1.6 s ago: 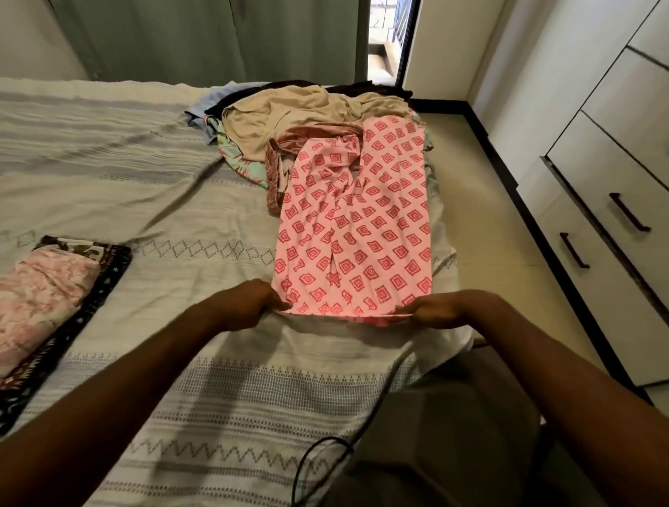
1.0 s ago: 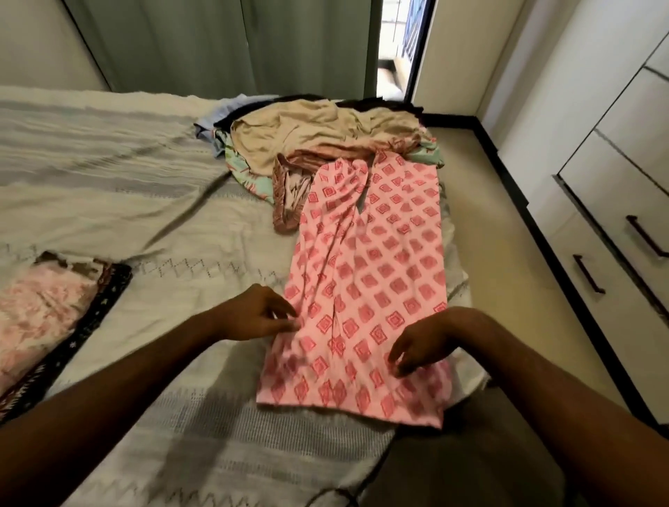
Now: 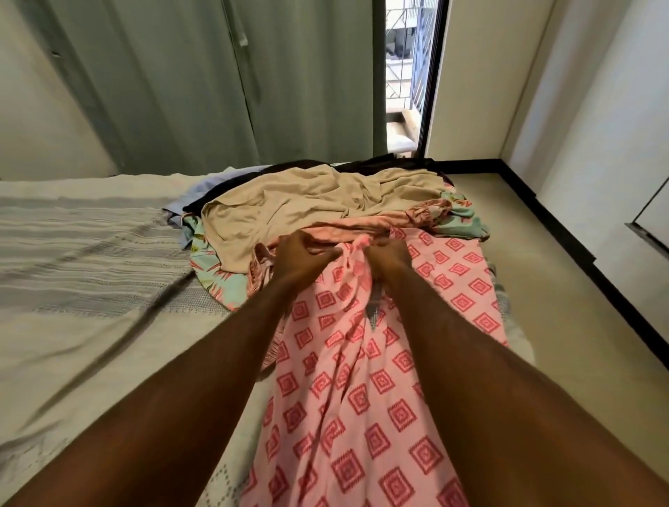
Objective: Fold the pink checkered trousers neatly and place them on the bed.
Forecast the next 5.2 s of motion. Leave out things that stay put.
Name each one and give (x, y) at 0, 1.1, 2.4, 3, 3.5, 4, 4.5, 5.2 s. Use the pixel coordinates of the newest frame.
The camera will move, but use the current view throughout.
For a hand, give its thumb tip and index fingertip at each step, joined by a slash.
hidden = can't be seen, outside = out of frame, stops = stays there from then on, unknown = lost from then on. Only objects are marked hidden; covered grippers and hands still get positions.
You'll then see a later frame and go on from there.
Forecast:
pink diamond-patterned trousers: (361, 382) (368, 370) outside outside outside outside outside (442, 371)
left hand: (343, 248)/(317, 235) (293, 203)/(282, 219) outside outside outside outside outside (339, 290)/(331, 304)
right hand: (363, 245)/(369, 246) (351, 231)/(363, 223) outside outside outside outside outside (335, 353)/(354, 325)

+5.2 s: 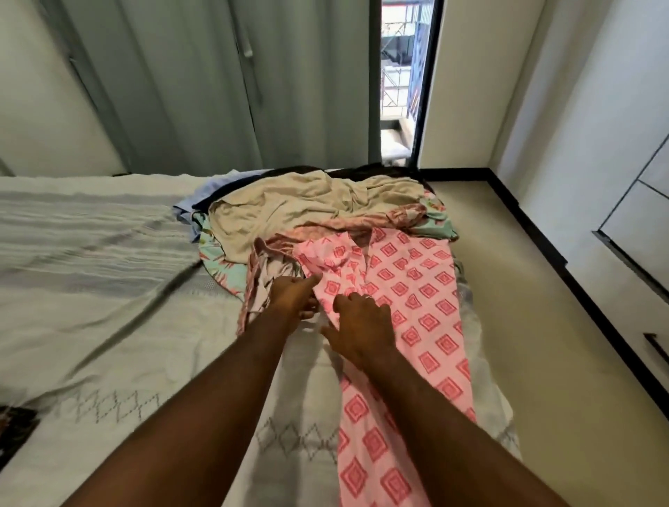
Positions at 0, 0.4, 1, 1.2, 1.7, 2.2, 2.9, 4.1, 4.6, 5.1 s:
pink diamond-patterned trousers: (402, 340) (377, 363) (400, 350) (400, 350) (398, 342) (393, 349) (407, 365) (410, 423) (409, 468) (416, 431)
left hand: (324, 276)/(317, 288) (323, 242)/(328, 239) (385, 244)/(398, 242) (389, 239)/(403, 231) (385, 249)/(376, 240) (375, 247)/(364, 244) (387, 290)/(375, 279) outside/(381, 442) outside outside
right hand: (319, 326)/(336, 306) (360, 278)/(360, 274) (413, 275)/(420, 286) (404, 258)/(417, 267) (423, 246)/(431, 226) (420, 245)/(438, 247) (447, 297)/(454, 312) (457, 469)/(475, 412) outside outside

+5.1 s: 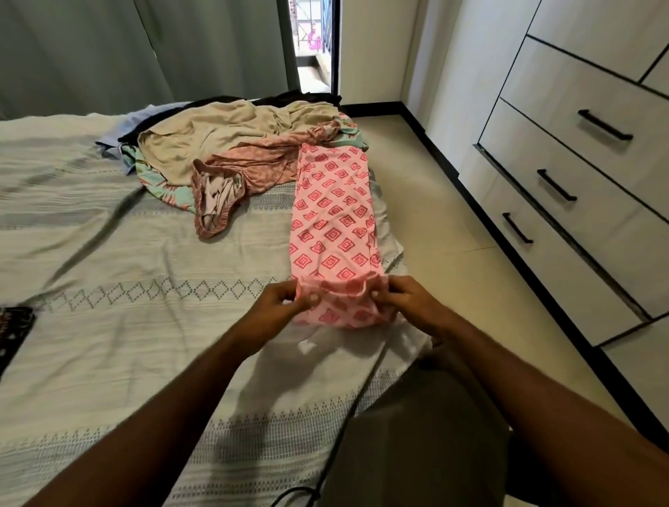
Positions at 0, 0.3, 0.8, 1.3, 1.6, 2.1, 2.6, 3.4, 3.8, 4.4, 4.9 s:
pink diamond-patterned trousers: (334, 240) (334, 234) (334, 228) (335, 227) (335, 228) (333, 225) (335, 251) (333, 242) (332, 242) (333, 243) (334, 250)
left hand: (319, 298)/(322, 296) (318, 268)/(310, 280) (307, 251)/(300, 256) (321, 306)/(307, 269) (315, 306)/(312, 264) (297, 244)/(305, 268) (308, 257)/(313, 269) (290, 246)/(295, 261) (292, 248)/(297, 261) (311, 255)/(304, 260) (288, 264)/(291, 274)
right hand: (373, 296)/(363, 289) (355, 262)/(360, 277) (362, 253)/(372, 256) (359, 298)/(369, 256) (367, 306)/(362, 266) (372, 247)/(360, 268) (356, 265)/(360, 264) (365, 247)/(377, 247) (364, 253)/(368, 237) (340, 265)/(368, 248) (360, 283)/(367, 280)

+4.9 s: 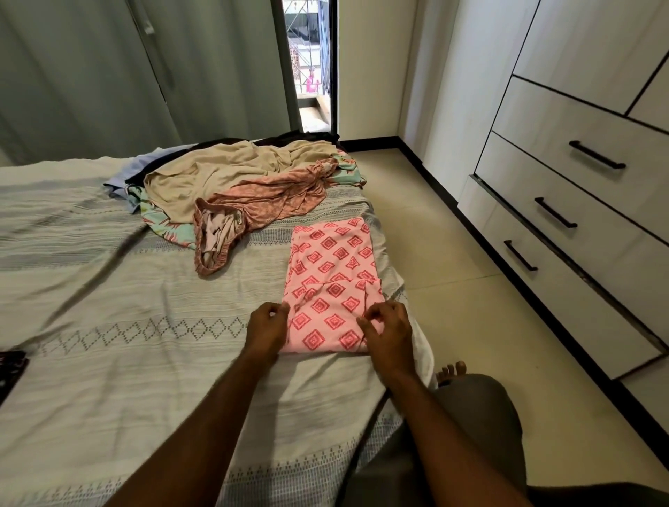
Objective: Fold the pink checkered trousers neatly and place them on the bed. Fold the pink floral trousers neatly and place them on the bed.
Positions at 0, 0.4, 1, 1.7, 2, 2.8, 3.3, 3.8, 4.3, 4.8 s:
pink diamond-patterned trousers: (332, 286) (332, 285) (333, 283) (346, 309) (337, 285) (279, 289) (1, 427) outside outside outside
left hand: (286, 301)/(290, 312) (283, 299)/(279, 300) (300, 339)/(309, 313) (313, 298)/(315, 289) (300, 253)/(295, 267) (242, 289)/(241, 275) outside outside outside (164, 268)/(163, 271)
right hand: (360, 320)/(367, 317) (361, 318)/(368, 309) (373, 330)/(362, 311) (372, 326)/(386, 307) (362, 266)/(385, 254) (296, 280)/(303, 264) (4, 419)/outside outside (48, 329)/(46, 319) (204, 286)/(201, 279)

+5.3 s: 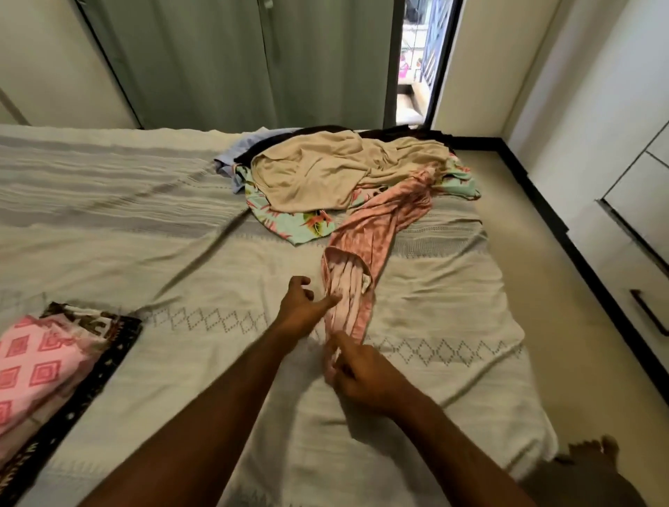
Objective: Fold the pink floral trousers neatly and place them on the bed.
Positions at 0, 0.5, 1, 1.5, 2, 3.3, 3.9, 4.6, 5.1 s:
salmon-pink floral trousers: (368, 243) (374, 269) (385, 257) (397, 248) (404, 207) (327, 217) (361, 177) (374, 244) (368, 215)
left hand: (341, 291)/(310, 281) (371, 309)/(359, 283) (393, 300)/(387, 265) (383, 333)/(376, 329) (332, 137)/(356, 132) outside unknown
right hand: (328, 372)/(325, 355) (424, 371)/(436, 400) (392, 299)/(390, 273) (491, 183)/(495, 178) (552, 191)/(555, 196) outside outside/(433, 16) (636, 91)/(626, 103) (517, 30)/(507, 41)

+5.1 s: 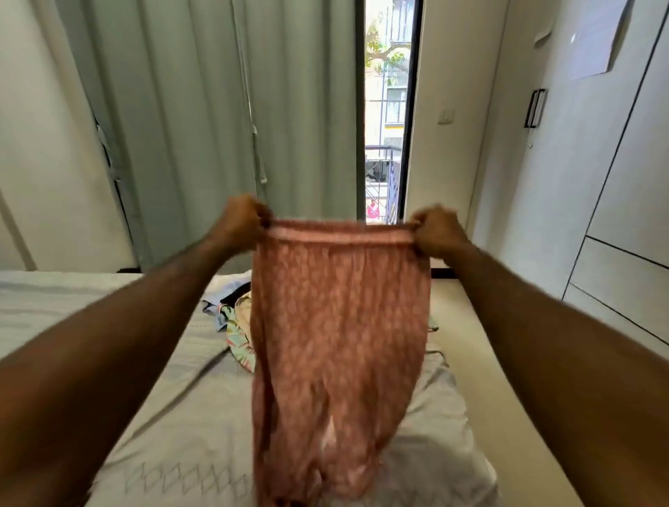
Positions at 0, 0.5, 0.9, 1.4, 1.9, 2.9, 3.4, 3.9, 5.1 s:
salmon-pink floral trousers: (337, 350) (347, 249) (359, 392) (360, 414) (361, 457) (373, 453) (350, 453) (329, 444) outside
left hand: (257, 228)/(266, 222) (268, 217)/(292, 206) (278, 484)/(314, 461) outside outside outside outside outside outside
right hand: (413, 231)/(409, 236) (433, 217)/(422, 214) (440, 504)/(414, 476) outside outside outside outside/(389, 502) outside outside

